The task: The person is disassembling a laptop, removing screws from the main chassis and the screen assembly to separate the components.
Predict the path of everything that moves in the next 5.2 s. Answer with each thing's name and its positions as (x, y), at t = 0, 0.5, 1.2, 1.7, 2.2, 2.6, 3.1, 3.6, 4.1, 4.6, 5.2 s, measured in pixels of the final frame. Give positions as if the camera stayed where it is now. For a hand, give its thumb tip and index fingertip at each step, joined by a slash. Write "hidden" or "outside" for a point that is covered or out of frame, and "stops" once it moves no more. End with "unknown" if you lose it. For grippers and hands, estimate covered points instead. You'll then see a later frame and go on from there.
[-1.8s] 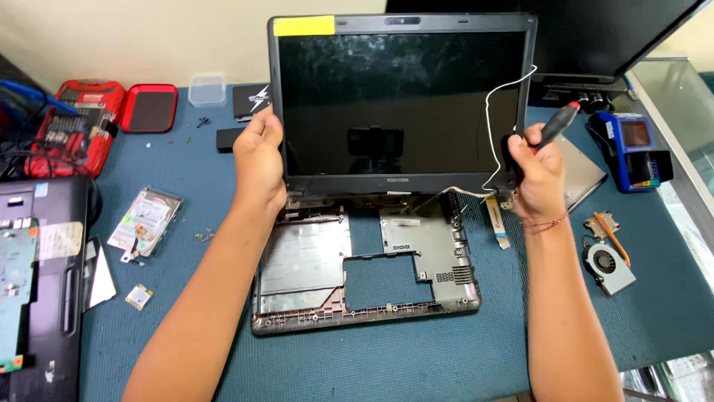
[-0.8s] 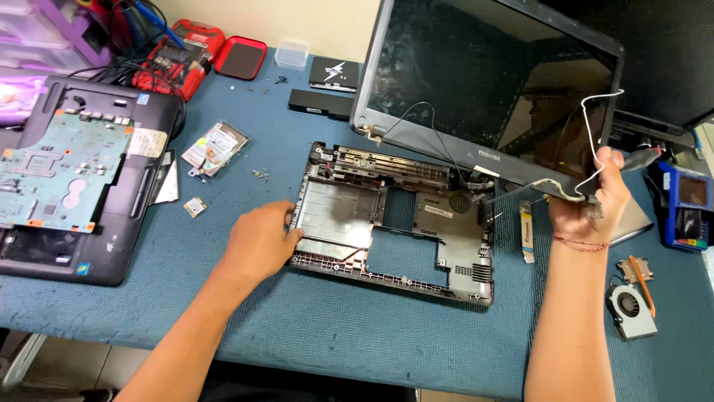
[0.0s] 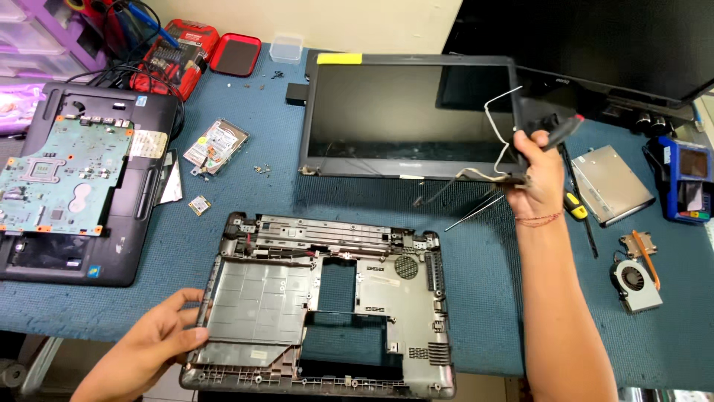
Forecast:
Toshiba laptop screen assembly: (411, 115) (378, 136) (381, 124) stops
laptop bottom chassis: (326, 304) (324, 306) (340, 282) (344, 273) stops
red and black screwdriver: (557, 136) (504, 145) (532, 151) (449, 162) (398, 192) (387, 201) (389, 197) stops
left hand: (205, 331)/(215, 304) (207, 337)/(213, 312) (234, 289)/(234, 266) (322, 199)/(323, 170) (341, 180)/(342, 176) (332, 176)/(336, 177) (287, 125)/(291, 127) (304, 151)/(306, 154) (302, 151)/(303, 154) (282, 137)/(285, 135) (286, 143)/(286, 141)
right hand: (517, 136)/(539, 143) (471, 148)/(491, 155) (554, 121)/(531, 140) (436, 156)/(434, 153) (384, 190)/(384, 183) (377, 202)/(381, 187) (378, 199)/(382, 185) stops

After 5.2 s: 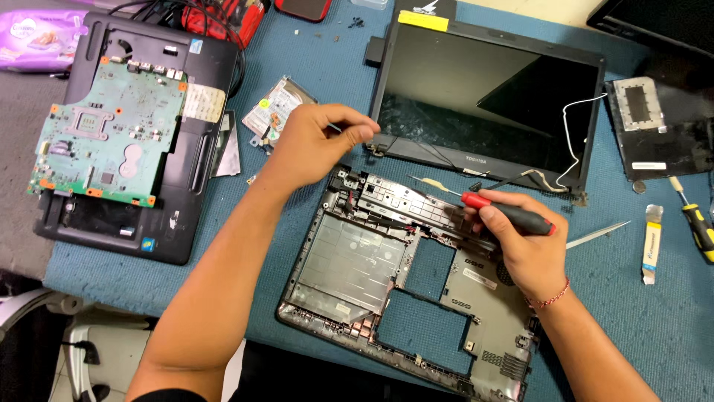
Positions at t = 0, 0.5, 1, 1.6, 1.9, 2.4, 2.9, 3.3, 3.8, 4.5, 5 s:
red and black screwdriver: (494, 208) (509, 203) outside (672, 253) (643, 255) (650, 256) (667, 265) (652, 270) (669, 273) (665, 265) (676, 262)
left hand: (376, 127)/(375, 123) (312, 232)/(312, 222) (361, 173)/(360, 186) (492, 268)/(521, 237) (489, 252)/(507, 233) (487, 253)/(505, 232) (646, 260)/outside (673, 263)/outside (671, 266)/(694, 285) (672, 253)/(690, 273) outside/(699, 266)
right hand: (480, 206)/(483, 188) (498, 199)/(496, 188) outside/(696, 201) (659, 259)/(653, 239) (622, 256)/(622, 246) (612, 251)/(632, 248) (626, 271)/(638, 284) (611, 273)/(607, 273) (600, 265)/(635, 286) (615, 274)/(645, 294) (621, 281)/(627, 293)

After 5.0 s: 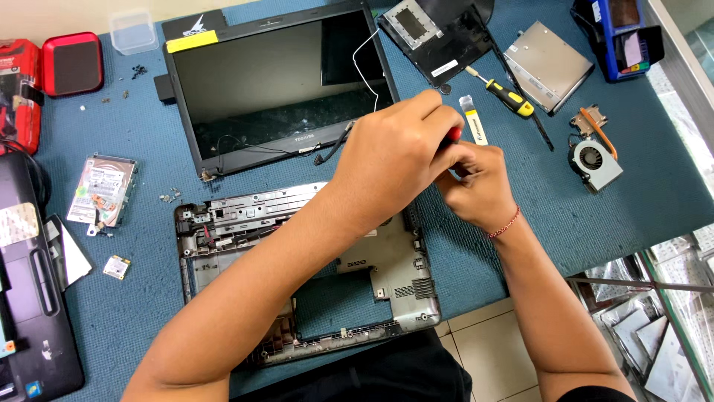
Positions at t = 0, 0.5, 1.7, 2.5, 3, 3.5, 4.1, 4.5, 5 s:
red and black screwdriver: (450, 138) (457, 140) (456, 157) (446, 144) (448, 165) (425, 148) (429, 156) (432, 146) (436, 146)
left hand: (460, 135)/(444, 136) (474, 134)/(456, 137) (511, 188)/(444, 146) (469, 142)/(465, 138) (481, 145)/(471, 111) (426, 140)/(431, 139) (419, 155)/(463, 151) (458, 159)/(426, 142) (442, 148)/(444, 160)
right hand: (445, 173)/(446, 180) (439, 165)/(449, 179) (449, 171)/(456, 165) (415, 190)/(436, 139) (436, 168)/(420, 155) (408, 188)/(425, 138) (420, 167)/(423, 158) (412, 169)/(427, 156) (425, 179)/(425, 150)

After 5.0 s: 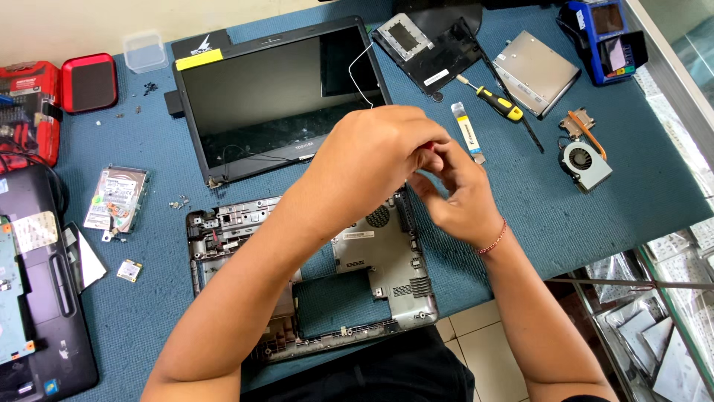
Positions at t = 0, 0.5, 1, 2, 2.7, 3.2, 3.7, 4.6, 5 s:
red and black screwdriver: (424, 150) (416, 151) (420, 153) (443, 140) (541, 131) (486, 147) (463, 143) (404, 129) (424, 132)
left hand: (428, 151)/(430, 162) (474, 170)/(417, 137) (445, 160)/(412, 144) (421, 129)/(426, 123) (384, 166)/(386, 175) (198, 239)/(205, 242) (231, 277)/(225, 273) (384, 204)/(381, 185) (390, 196)/(392, 176)
right hand: (418, 181)/(416, 154) (432, 179)/(417, 142) (398, 189)/(417, 150) (425, 167)/(436, 137) (523, 142)/(548, 109) (480, 153)/(498, 128) (476, 145)/(467, 132) (406, 150)/(403, 146) (427, 147)/(426, 144)

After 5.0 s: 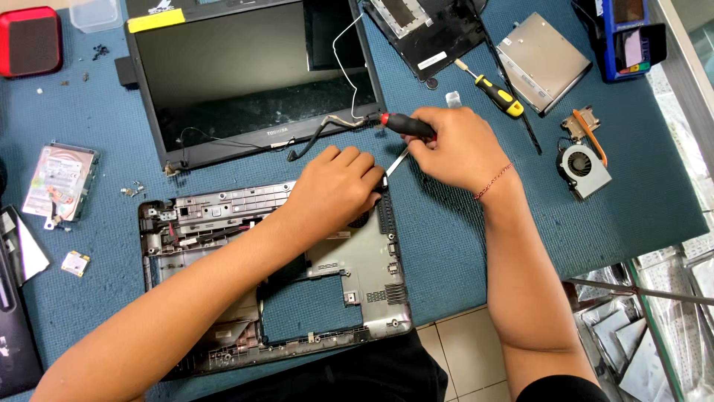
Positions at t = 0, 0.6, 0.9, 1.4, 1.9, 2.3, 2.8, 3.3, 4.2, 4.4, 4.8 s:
red and black screwdriver: (414, 127) (448, 82) (422, 112) (419, 121) (428, 131) (436, 121) (431, 109) (422, 105) (105, 179) (109, 178) (119, 177)
small metal hinge bracket: (378, 181) (378, 181) (378, 181) (378, 181) (378, 181) (379, 187) (310, 181) (68, 182) (140, 216) (137, 217) (125, 221)
left hand: (372, 195)/(375, 174) (371, 183)/(368, 183) (376, 189)/(369, 176) (367, 197)/(364, 170) (367, 197)/(362, 175) (375, 203)/(370, 167) (306, 188)/(311, 182) (72, 189)/(85, 183) (130, 221)/(128, 214) (126, 222)/(122, 215) (112, 220)/(109, 216)
right hand: (416, 144)/(415, 141) (455, 108)/(438, 103) (408, 131)/(405, 108) (400, 139)/(407, 118) (405, 152)/(413, 126) (415, 140)/(425, 116) (428, 114)/(442, 89) (422, 108)/(426, 84) (101, 201)/(78, 146) (105, 197)/(83, 147) (113, 193)/(91, 146)

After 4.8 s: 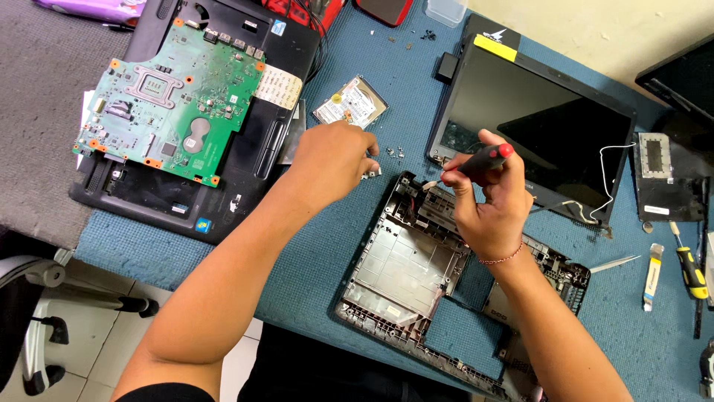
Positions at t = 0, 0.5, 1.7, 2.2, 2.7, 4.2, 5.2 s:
red and black screwdriver: (476, 164) (455, 171) hidden (444, 176) (483, 161) (467, 169) (459, 174)
left hand: (370, 166)/(366, 160) (383, 162)/(382, 148) (520, 170)/(460, 157) (476, 162)/(476, 170) (505, 166)/(484, 141) (484, 154)/(487, 155) (466, 159)/(472, 172)
right hand: (451, 168)/(486, 134) (433, 178)/(458, 166) (441, 183)/(453, 171) (447, 181)/(451, 156) (452, 183)/(466, 172) (454, 179)/(446, 173) (451, 184)/(445, 166)

